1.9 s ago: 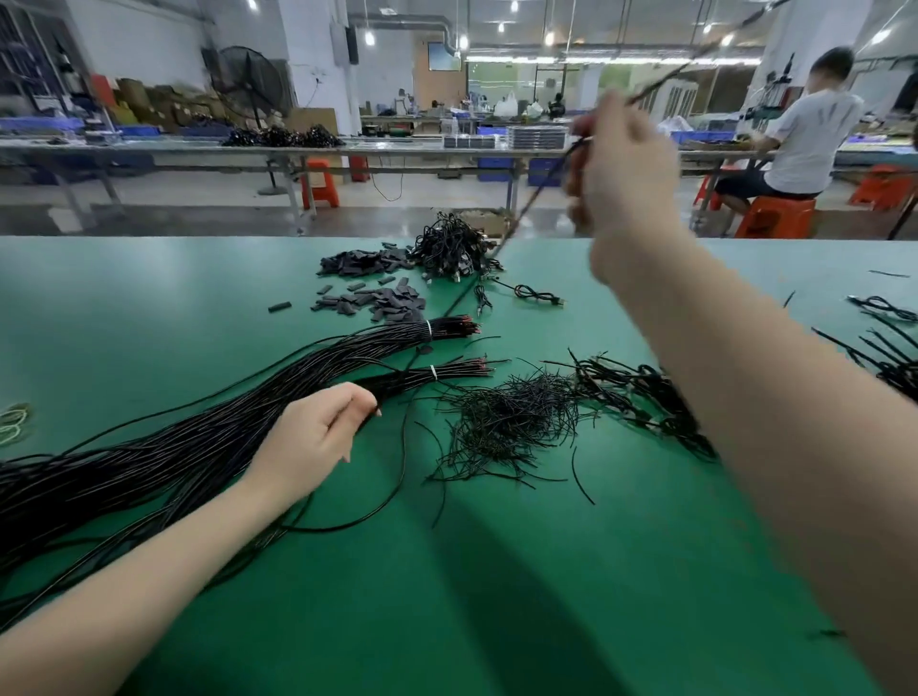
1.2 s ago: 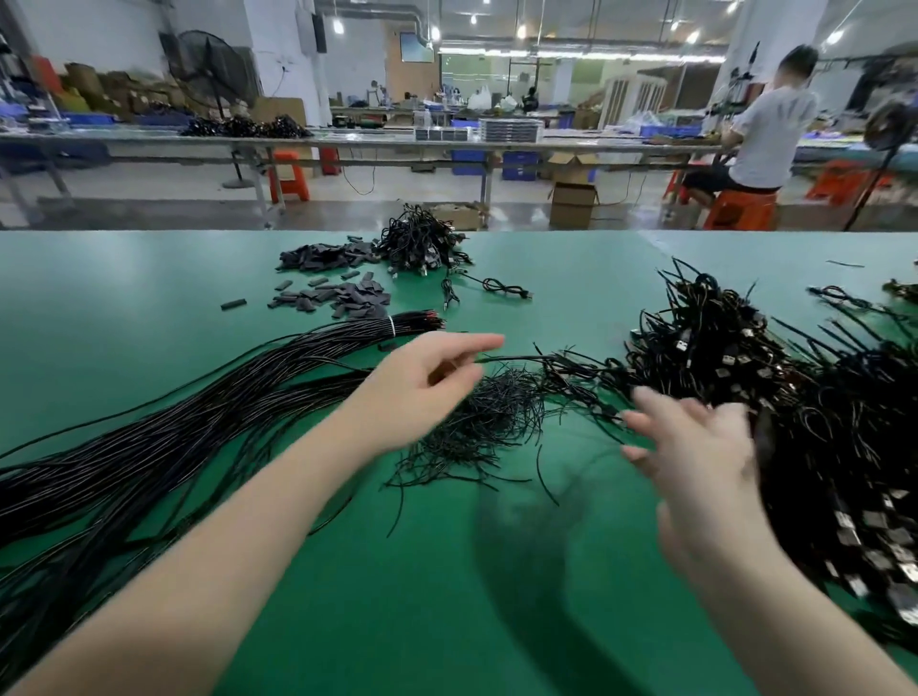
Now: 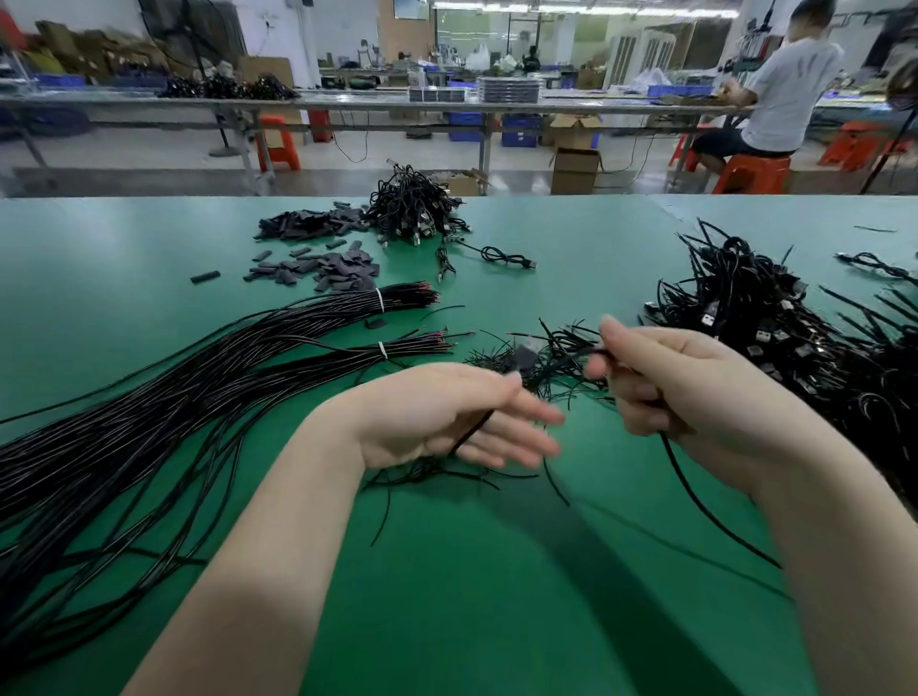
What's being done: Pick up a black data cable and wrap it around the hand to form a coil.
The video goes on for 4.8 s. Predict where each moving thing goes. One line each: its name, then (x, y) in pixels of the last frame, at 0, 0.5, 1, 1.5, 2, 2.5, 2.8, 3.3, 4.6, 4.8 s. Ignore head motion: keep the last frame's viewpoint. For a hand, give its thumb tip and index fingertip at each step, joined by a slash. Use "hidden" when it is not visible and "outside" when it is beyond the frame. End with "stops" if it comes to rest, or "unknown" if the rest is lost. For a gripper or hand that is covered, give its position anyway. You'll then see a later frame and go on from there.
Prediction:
black USB data cable: (574, 366) (482, 400) (485, 362) (488, 340) (527, 378) (543, 484) (526, 519) (466, 396) (498, 435) (499, 436)
left hand: (527, 378)/(560, 421) (512, 365)/(530, 434) (513, 320)/(509, 380) (484, 274)/(528, 294) (527, 323)/(553, 358) (530, 493)/(562, 429) (508, 518)/(500, 508) (464, 407)/(479, 419) (507, 431)/(489, 468) (509, 433)/(505, 454)
right hand: (592, 326)/(583, 379) (568, 360)/(585, 411) (542, 400)/(598, 434) (498, 388)/(498, 442) (501, 387)/(515, 406) (522, 486)/(540, 517) (503, 502)/(518, 541) (514, 456)/(521, 439) (527, 410)/(518, 410) (521, 416)/(513, 416)

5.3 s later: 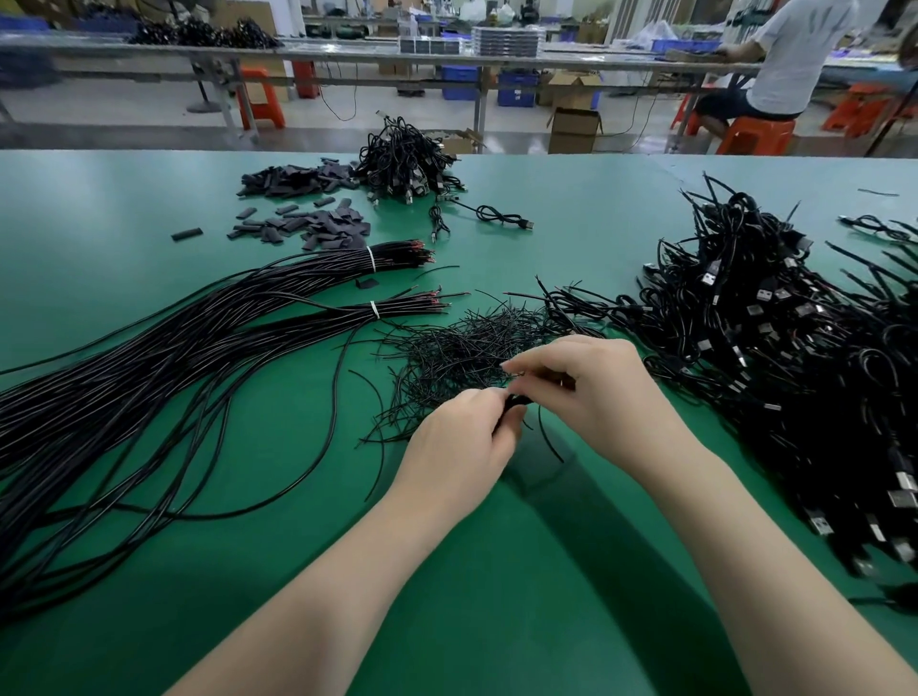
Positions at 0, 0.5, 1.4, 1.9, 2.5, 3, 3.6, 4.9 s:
black USB data cable: (508, 406) (540, 428) (481, 387) (490, 376) (495, 375) (497, 372) (484, 349) (497, 359)
thin black twist tie: (512, 382) (542, 414) (489, 383) (484, 382) (492, 377) (518, 382) (495, 369) (505, 337)
left hand: (517, 403)/(506, 423) (528, 441)/(502, 452) (458, 352)/(471, 389) (475, 360)/(496, 392) (474, 359)/(499, 357) (529, 367)/(486, 403) (509, 341)/(464, 370) (500, 344)/(513, 344)
right hand: (515, 385)/(506, 370) (540, 411)/(545, 417) (498, 380)/(503, 391) (483, 381)/(488, 400) (492, 374)/(498, 390) (508, 387)/(521, 404) (486, 383)/(488, 386) (515, 341)/(511, 335)

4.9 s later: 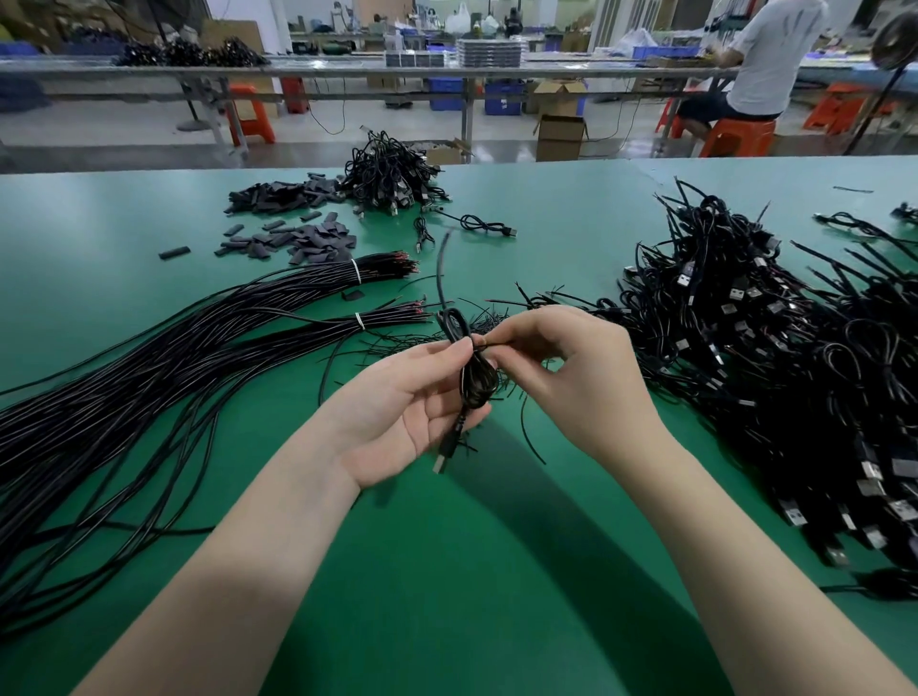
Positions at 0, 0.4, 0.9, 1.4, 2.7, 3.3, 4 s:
black USB data cable: (472, 366) (472, 368) (467, 349) (485, 352) (481, 336) (466, 349) (469, 343)
thin black twist tie: (479, 344) (482, 348) (486, 334) (498, 362) (489, 353) (477, 330) (482, 325)
left hand: (473, 351)/(488, 351) (479, 356)/(489, 355) (484, 336)/(473, 331) (494, 372)/(496, 352) (485, 352)/(493, 326) (473, 331)/(481, 334) (478, 331)/(481, 320)
right hand: (489, 348)/(484, 342) (484, 347)/(488, 347) (490, 324)/(483, 345) (495, 357)/(486, 375) (489, 351)/(481, 351) (492, 328)/(484, 321) (486, 329)/(486, 333)

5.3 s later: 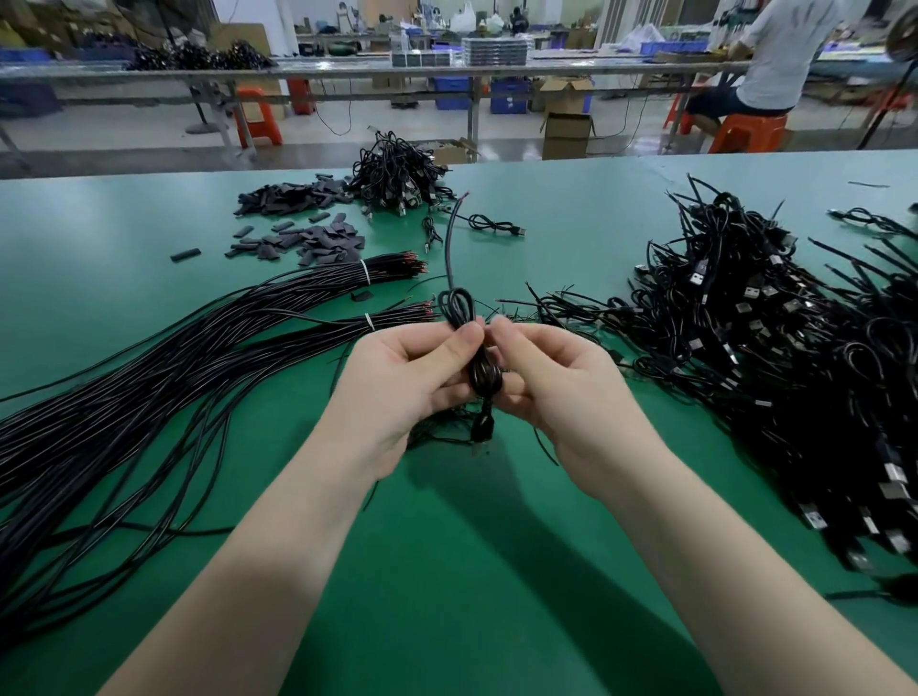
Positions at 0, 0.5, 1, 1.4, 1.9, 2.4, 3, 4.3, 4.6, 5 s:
black USB data cable: (475, 352) (793, 183) hidden hidden hidden hidden hidden hidden hidden hidden
black USB data cable: hidden hidden hidden hidden (201, 264) (239, 325) (380, 131) (481, 366) (481, 367) (436, 301)
left hand: (486, 328)/(503, 346) (493, 371)/(502, 322) (239, 353)/(244, 331) (226, 345)/(203, 313) (184, 255)/(205, 266) (263, 321)/(282, 326) (52, 415)/(97, 430) (441, 202)/(517, 235) (532, 294)/(523, 405) (433, 185)/(512, 218)
right hand: (484, 325)/(475, 341) (767, 180)/(778, 175) (851, 252)/(910, 250) (542, 387)/(552, 378) (543, 385)/(549, 384) (397, 414)/(422, 297) outside (471, 344)/(454, 388) (522, 326)/(557, 383) (453, 395)/(442, 441)

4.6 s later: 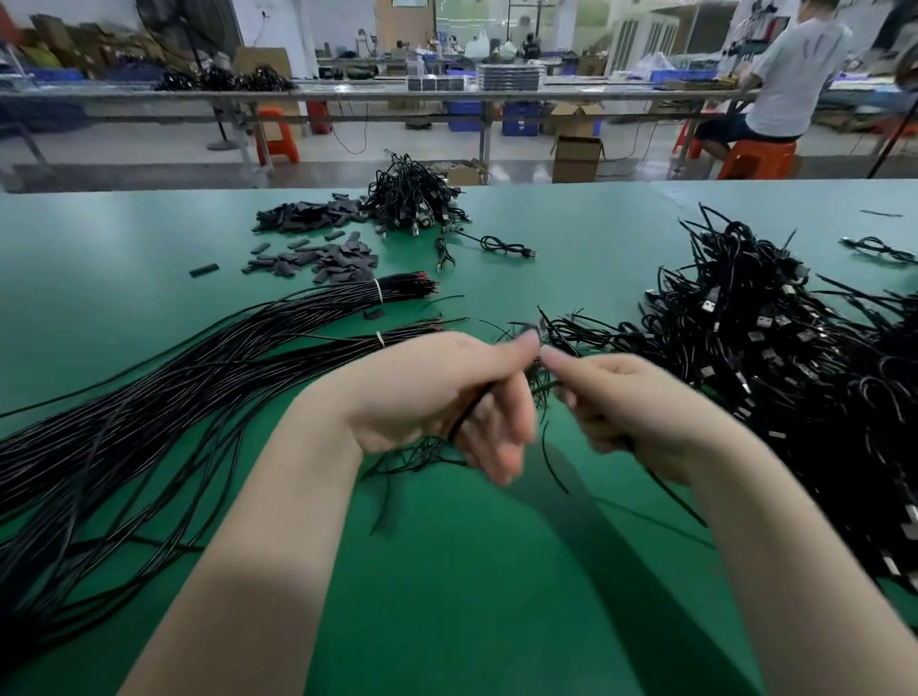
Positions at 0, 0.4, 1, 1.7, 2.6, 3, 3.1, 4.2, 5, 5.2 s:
black USB data cable: (495, 395) (453, 329) (439, 307) (467, 304) (519, 351) (546, 453) (545, 460) (459, 389) (477, 412) (480, 413)
left hand: (548, 325)/(537, 436) (453, 217)/(530, 253) (445, 206)/(513, 255) (453, 206)/(497, 259) (523, 293)/(543, 341) (500, 446)/(564, 394) (488, 476)/(523, 444) (466, 396)/(482, 412) (476, 418)/(481, 435) (474, 422)/(482, 431)
right hand: (536, 354)/(570, 411) (467, 422)/(454, 467) (482, 405)/(489, 459) (494, 348)/(489, 420) (499, 363)/(523, 397) (506, 462)/(546, 493) (507, 471)/(552, 500) (523, 437)/(532, 443) (480, 413)/(479, 412) (486, 409)/(487, 409)

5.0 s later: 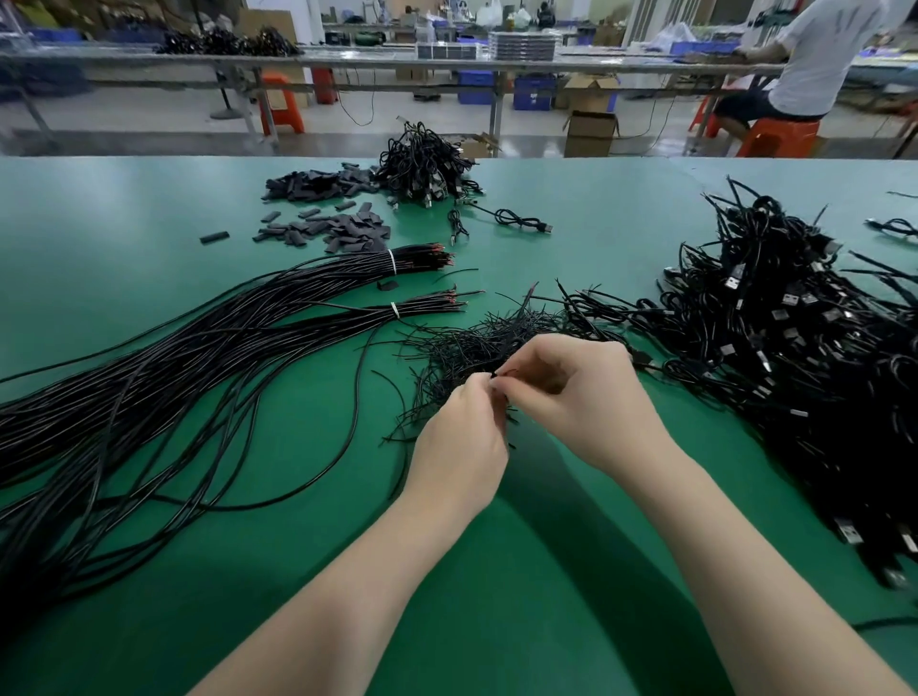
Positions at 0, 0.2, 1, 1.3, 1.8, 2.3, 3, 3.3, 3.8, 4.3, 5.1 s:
black USB data cable: (496, 382) (500, 383) (551, 424) (620, 491) (482, 364) (484, 366) (492, 367) (487, 368) (498, 371) (516, 397) (507, 406)
thin black twist tie: (495, 376) (500, 376) (537, 404) (612, 450) (496, 377) (499, 376) (496, 378) (484, 378) (498, 379) (520, 389) (516, 404)
left hand: (495, 389)/(500, 405) (492, 393)/(500, 402) (525, 457)/(524, 439) (592, 482)/(580, 477) (477, 370)/(481, 355) (475, 370)/(485, 383) (473, 362)/(482, 387) (472, 365)/(482, 380) (482, 367)/(491, 385) (520, 398)/(532, 389) (515, 414)/(523, 398)
right hand: (501, 382)/(500, 381) (507, 378)/(508, 378) (532, 405)/(548, 406) (603, 455)/(610, 456) (497, 375)/(510, 389) (489, 381)/(500, 379) (497, 377)/(509, 384) (489, 375)/(498, 380) (510, 379)/(505, 378) (523, 395)/(531, 388) (517, 407)/(516, 418)

